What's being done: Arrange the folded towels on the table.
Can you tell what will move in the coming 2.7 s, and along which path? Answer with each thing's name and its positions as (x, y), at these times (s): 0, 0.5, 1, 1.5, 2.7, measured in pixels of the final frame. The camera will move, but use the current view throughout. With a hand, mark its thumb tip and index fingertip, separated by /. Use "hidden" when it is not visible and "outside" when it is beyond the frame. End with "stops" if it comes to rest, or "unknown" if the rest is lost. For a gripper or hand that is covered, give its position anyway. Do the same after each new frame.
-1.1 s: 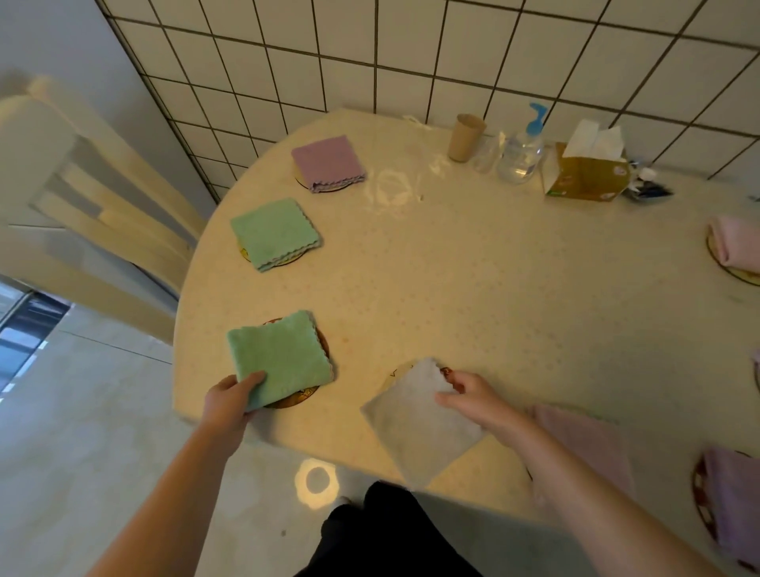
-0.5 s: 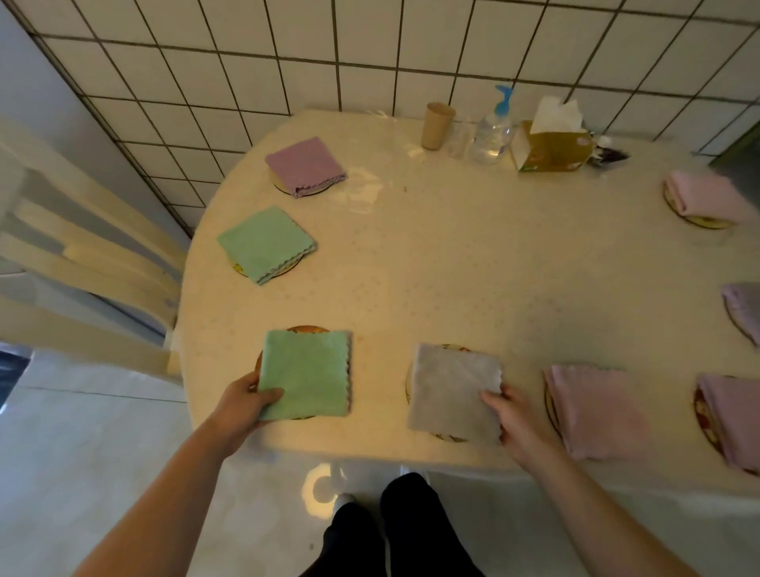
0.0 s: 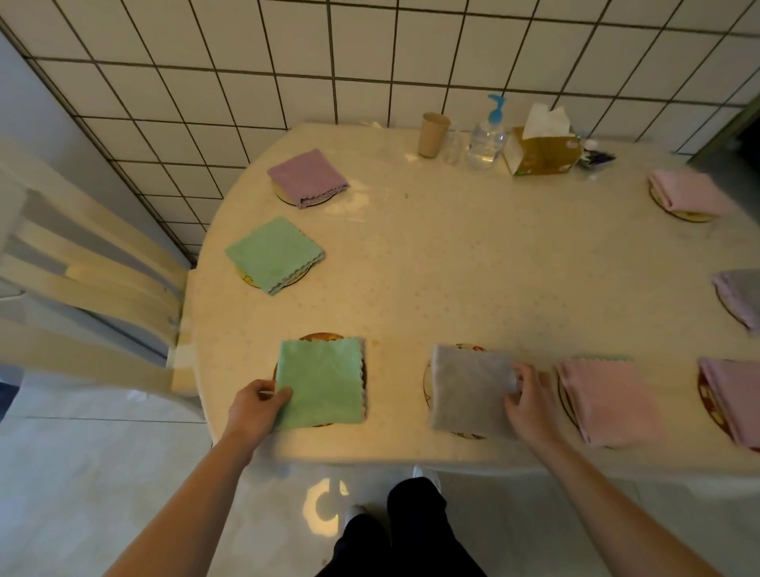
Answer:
left hand: (288, 389)/(282, 391) (258, 319)/(255, 312) (260, 264)/(251, 276) (259, 245)/(249, 242) (264, 246)/(267, 236)
right hand: (506, 399)/(511, 373) (437, 310)/(435, 292) (351, 197)/(352, 192) (325, 169)/(333, 168) (314, 178)/(314, 179)

